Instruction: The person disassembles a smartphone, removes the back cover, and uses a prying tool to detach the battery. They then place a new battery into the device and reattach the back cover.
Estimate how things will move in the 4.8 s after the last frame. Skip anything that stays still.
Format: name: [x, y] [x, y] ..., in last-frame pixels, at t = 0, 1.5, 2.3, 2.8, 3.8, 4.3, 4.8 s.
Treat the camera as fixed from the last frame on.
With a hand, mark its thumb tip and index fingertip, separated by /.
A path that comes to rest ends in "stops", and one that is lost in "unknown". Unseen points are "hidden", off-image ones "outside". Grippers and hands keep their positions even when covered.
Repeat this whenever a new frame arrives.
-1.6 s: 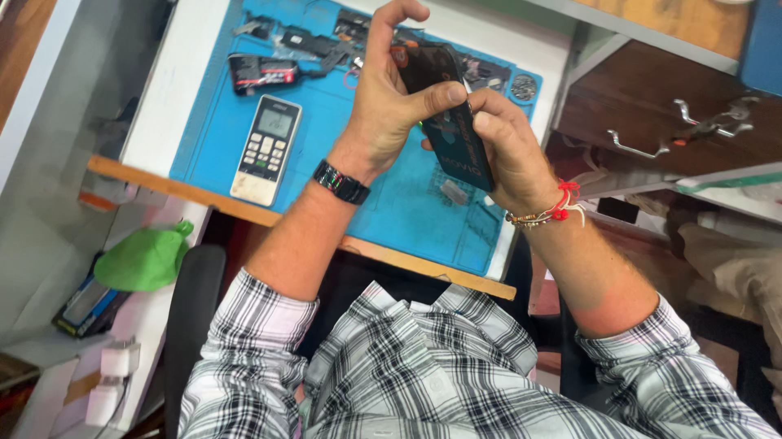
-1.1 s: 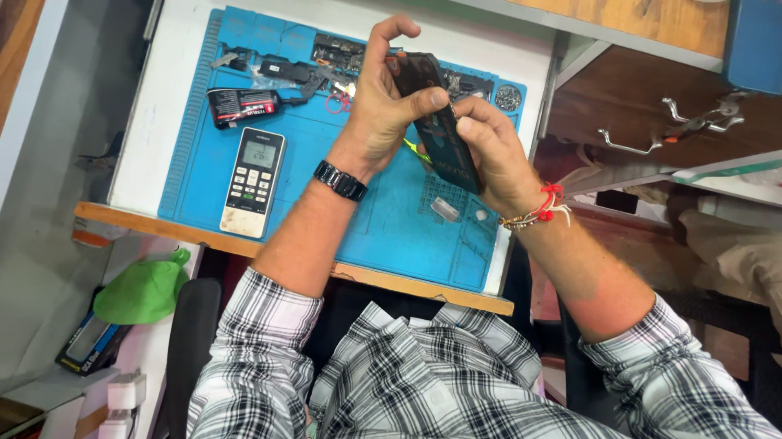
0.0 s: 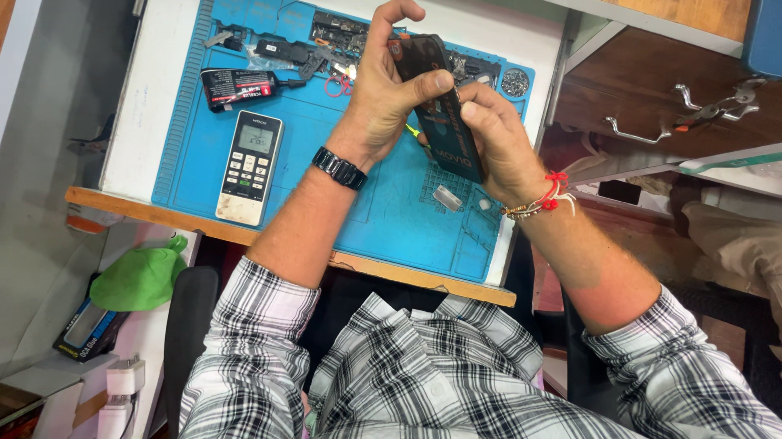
black smartphone with open back: [439, 107] [429, 95] [425, 91] [423, 89] [410, 77] [409, 77] [418, 66]
left hand: [449, 82]/[418, 15] [443, 68]/[407, 11] [436, 65]/[400, 13] [435, 62]/[399, 14] [366, 24]/outside [367, 22]/[365, 2] [365, 22]/outside
right hand: [470, 107]/[449, 106] [444, 126]/[437, 94] [439, 120]/[439, 108] [443, 120]/[442, 109] [446, 129]/[449, 103] [442, 128]/[447, 100] [461, 107]/[460, 87]

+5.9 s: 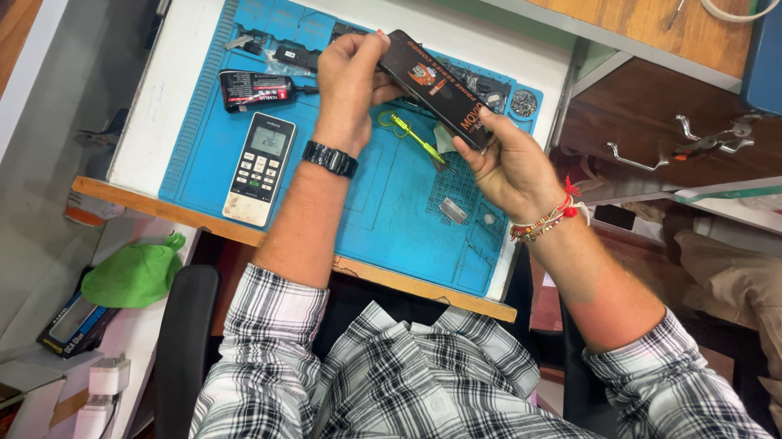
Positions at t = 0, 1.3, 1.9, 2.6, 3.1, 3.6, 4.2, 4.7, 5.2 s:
black smartphone with open back: [436, 89] [403, 81] [347, 62] [348, 64] [348, 66] [355, 64] stops
neon green handled tool: [418, 139] hidden [421, 125] [436, 122] [479, 90] [541, 100] [541, 112] [542, 125] [542, 125]
white cleaning cloth: [444, 138] [444, 138] [444, 138] [444, 138] [444, 138] [444, 138] [488, 106] [500, 94] [500, 94]
silver precision screwdriver: hidden hidden hidden hidden [465, 156] [465, 156] [465, 156] [445, 135] [451, 115]
left hand: [379, 35]/[384, 45] [392, 43]/[391, 29] [312, 9]/[303, 13] [315, 12]/[307, 20] [315, 14]/[307, 19] [323, 10]/[313, 14] [326, 14]/[316, 18] [323, 19]/[313, 26] [322, 22]/[313, 37]
right hand: [487, 110]/[472, 110] [424, 163]/[420, 125] [439, 146]/[434, 126] [459, 133]/[445, 108] [513, 91]/[523, 76] [535, 122]/[547, 106] [511, 98]/[516, 89] [435, 177]/[427, 154] [437, 171]/[426, 154]

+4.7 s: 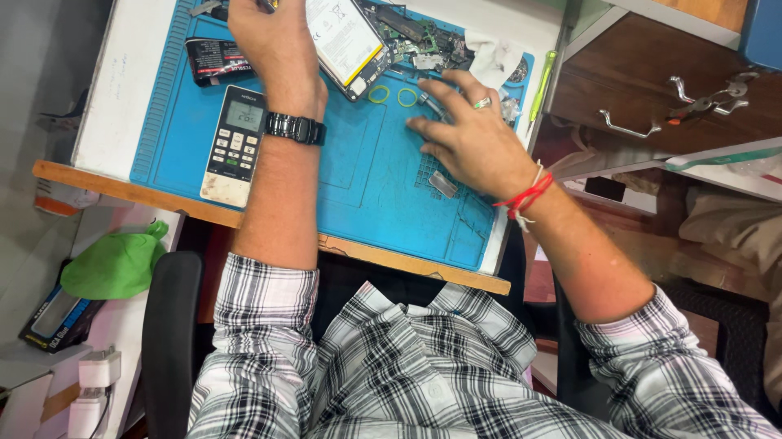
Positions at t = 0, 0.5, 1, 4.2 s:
black smartphone with open back: [337, 35] [336, 38] [338, 40] [418, 84]
silver precision screwdriver: [435, 107] [440, 86] [461, 115] [461, 115]
left hand: outside outside/[287, 2] outside/[288, 5] [429, 58]/[435, 42]
right hand: [426, 154]/[416, 130] [428, 147]/[415, 129] [446, 193]/[447, 174] unknown

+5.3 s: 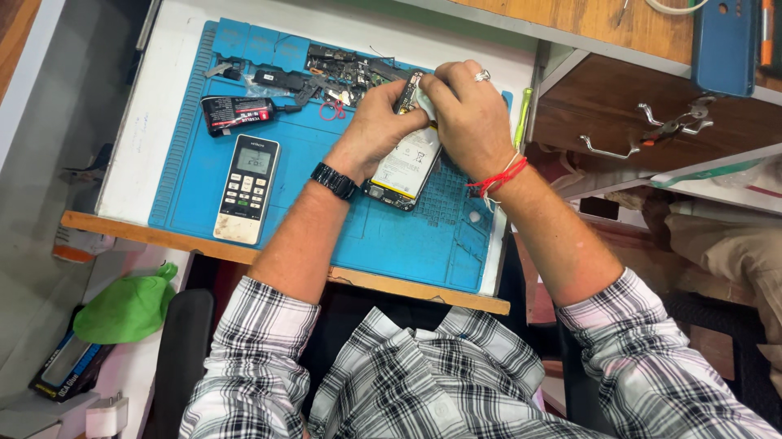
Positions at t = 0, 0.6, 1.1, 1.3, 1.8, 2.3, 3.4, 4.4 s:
white cleaning cloth: [424, 100] [438, 66] [481, 102] stops
right hand: [434, 101]/[425, 81] [451, 59]/[466, 38] [467, 7]/[474, 5] [475, 93]/[480, 109] [467, 143]/[467, 116] [475, 137]/[470, 128] [479, 135]/[472, 130] outside

